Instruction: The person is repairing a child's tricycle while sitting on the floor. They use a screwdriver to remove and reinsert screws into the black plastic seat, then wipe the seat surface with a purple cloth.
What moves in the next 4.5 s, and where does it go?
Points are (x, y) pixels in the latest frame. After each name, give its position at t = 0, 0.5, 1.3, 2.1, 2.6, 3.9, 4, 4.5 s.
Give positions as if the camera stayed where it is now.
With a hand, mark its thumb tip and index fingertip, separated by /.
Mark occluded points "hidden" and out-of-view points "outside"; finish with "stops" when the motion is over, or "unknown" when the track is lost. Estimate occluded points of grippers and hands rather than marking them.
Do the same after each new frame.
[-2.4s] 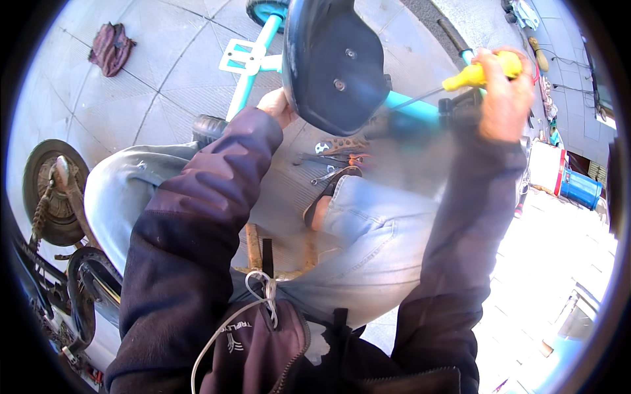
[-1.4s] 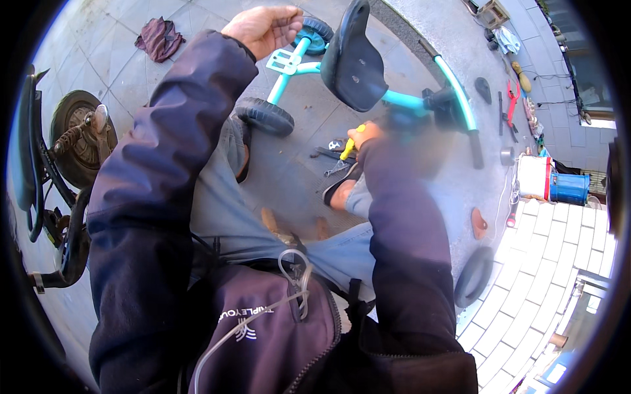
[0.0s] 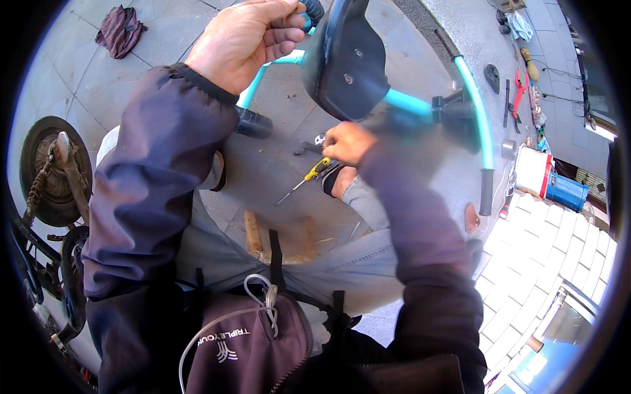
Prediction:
left hand: outside/(300, 10) outside/(302, 3) outside outside outside outside stops
right hand: (327, 151)/(329, 147) (373, 61)/(372, 54) (365, 56)/(361, 48) (362, 56)/(362, 49) (369, 58)/(365, 48) (371, 68)/(370, 60) stops

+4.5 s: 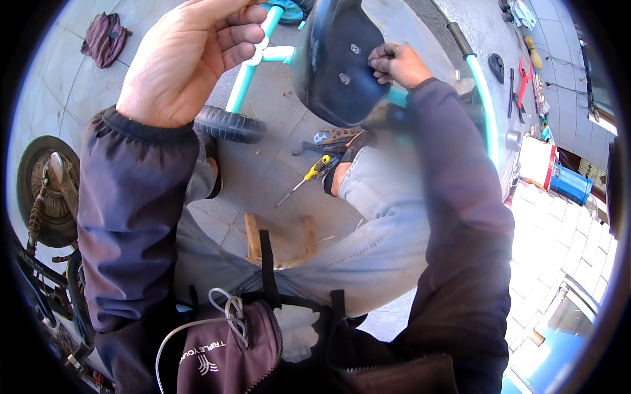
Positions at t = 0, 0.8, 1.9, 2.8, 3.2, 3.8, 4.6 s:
left hand: outside outside/(270, 4) outside/(267, 3) outside outside/(254, 1) outside/(254, 0) (226, 8)/(249, 15)
right hand: (371, 62)/(369, 59) (375, 60)/(366, 53) (365, 54)/(364, 50) (364, 48)/(361, 42) (364, 50)/(362, 43) (364, 50)/(361, 44) (374, 48)/(372, 41)

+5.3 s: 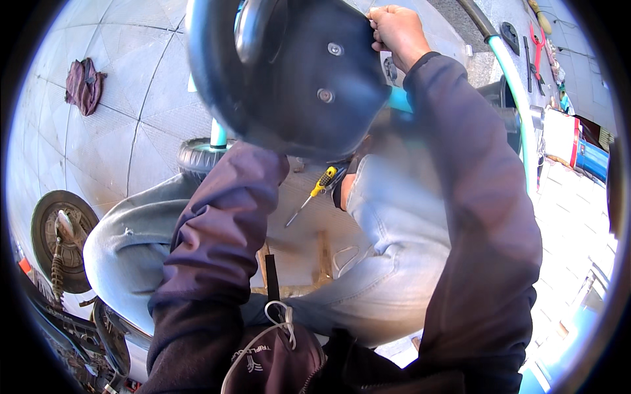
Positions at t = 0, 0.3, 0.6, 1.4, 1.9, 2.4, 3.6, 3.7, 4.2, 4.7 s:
turquoise tricycle with black seat: (323, 77) (325, 83) (327, 85) (315, 81) (312, 79) (308, 79) stops
long rusty bolt: (334, 48) (334, 48) (334, 48) (334, 48) (334, 48) (320, 44) (413, 241) (375, 348) (238, 322) (318, 326)
metal washer: hidden hidden hidden hidden hidden hidden hidden hidden (399, 271) (410, 239)
left hand: (298, 91)/(304, 90) (295, 87)/(301, 86) (293, 85)/(300, 85) (288, 92)/(295, 92) (285, 91)/(291, 92) (282, 91)/(288, 93) (275, 197)/(276, 225) (233, 221)/(274, 255) (220, 210)/(250, 248) (292, 255)/(290, 253)
right hand: (371, 11)/(370, 20) outside (392, 16)/(384, 28) (358, 32)/(371, 40) (355, 30)/(363, 40) (322, 53)/(333, 43) (489, 139)/(449, 155) (493, 210)/(439, 224) (503, 183)/(365, 220) (545, 150)/(371, 152)

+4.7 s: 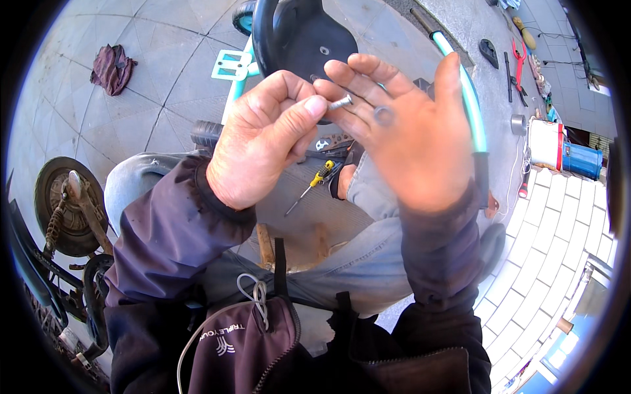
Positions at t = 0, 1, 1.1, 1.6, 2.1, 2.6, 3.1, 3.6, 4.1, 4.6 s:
long rusty bolt: (336, 104) (337, 162) (337, 162) (332, 133) (322, 123) (331, 133) hidden hidden hidden hidden
metal washer: (384, 116) (335, 137) (333, 136) (325, 112) (318, 98) (302, 97) (314, 109) (319, 103) (320, 105) (323, 109)
left hand: (320, 97)/(315, 113) (330, 149)/(325, 149) (328, 148)/(325, 148) (319, 110)/(327, 115) (307, 96)/(317, 103) (291, 89)/(302, 102) (302, 101)/(313, 114) (305, 95)/(319, 105) (309, 98)/(319, 110) (314, 112)/(313, 122)
right hand: (451, 62)/(354, 57) (352, 75)/(300, 111) (346, 78)/(297, 111) (356, 80)/(322, 91) (330, 131)/(327, 124) (343, 121)/(335, 127) (354, 100)/(344, 132) (421, 79)/(391, 113) (404, 81)/(388, 119) (336, 110)/(325, 128)

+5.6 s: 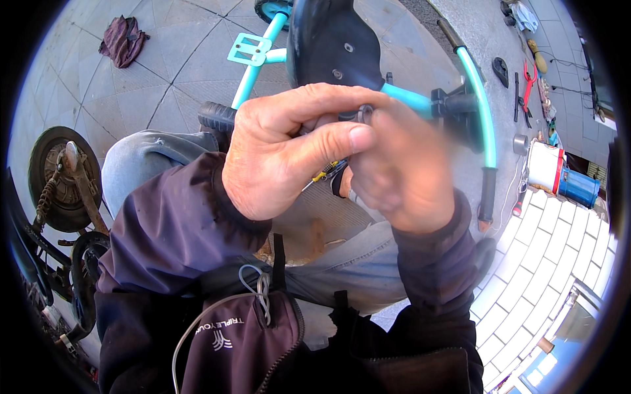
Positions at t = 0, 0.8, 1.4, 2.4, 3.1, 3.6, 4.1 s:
long rusty bolt: hidden (363, 110) (358, 96) (345, 106) (341, 96) (349, 106) (354, 108)
metal washer: (365, 114) (364, 92) (331, 82) (331, 97) (339, 92) (346, 104) (354, 109)
left hand: (370, 135)/(385, 101) (342, 96)/(352, 96) (325, 83)/(326, 87) (331, 97)/(329, 110) (334, 98)/(334, 105) (340, 108)/(344, 114) (342, 112)/(345, 115)
right hand: (389, 114)/(360, 120) (376, 89)/(362, 113) (379, 102)/(358, 89) (351, 114)/(366, 111) (356, 113)/(355, 102) (354, 113)/(347, 96) (364, 112)/(357, 99)

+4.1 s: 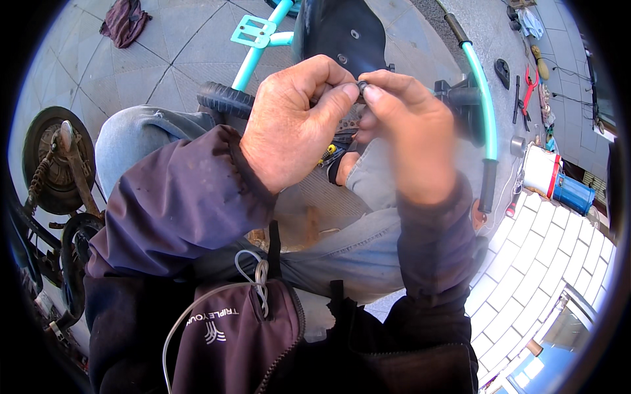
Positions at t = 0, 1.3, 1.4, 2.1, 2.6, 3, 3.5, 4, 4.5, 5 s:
long rusty bolt: (362, 88) (376, 83) (375, 82) (371, 86) (385, 81) (408, 80) (376, 95) (366, 114) hidden hidden
metal washer: (362, 88) (376, 83) (375, 82) (371, 86) (412, 81) (434, 83) (400, 93) hidden hidden hidden
left hand: (351, 89)/(352, 94) (355, 98)/(361, 82) (355, 98)/(361, 82) (349, 97)/(357, 78) (348, 83)/(353, 78) (295, 32)/(355, 65) (334, 76)/(360, 92) (355, 107)/(358, 124) (344, 106)/(347, 128) (344, 113)/(347, 132)
right hand: (373, 92)/(365, 79) (372, 98)/(376, 70) (371, 99)/(376, 71) (375, 97)/(371, 74) (428, 85)/(410, 65) (448, 87)/(430, 66) (416, 92)/(400, 78) (383, 102)/(370, 102) (426, 59)/(419, 93) (361, 55)/(361, 57)

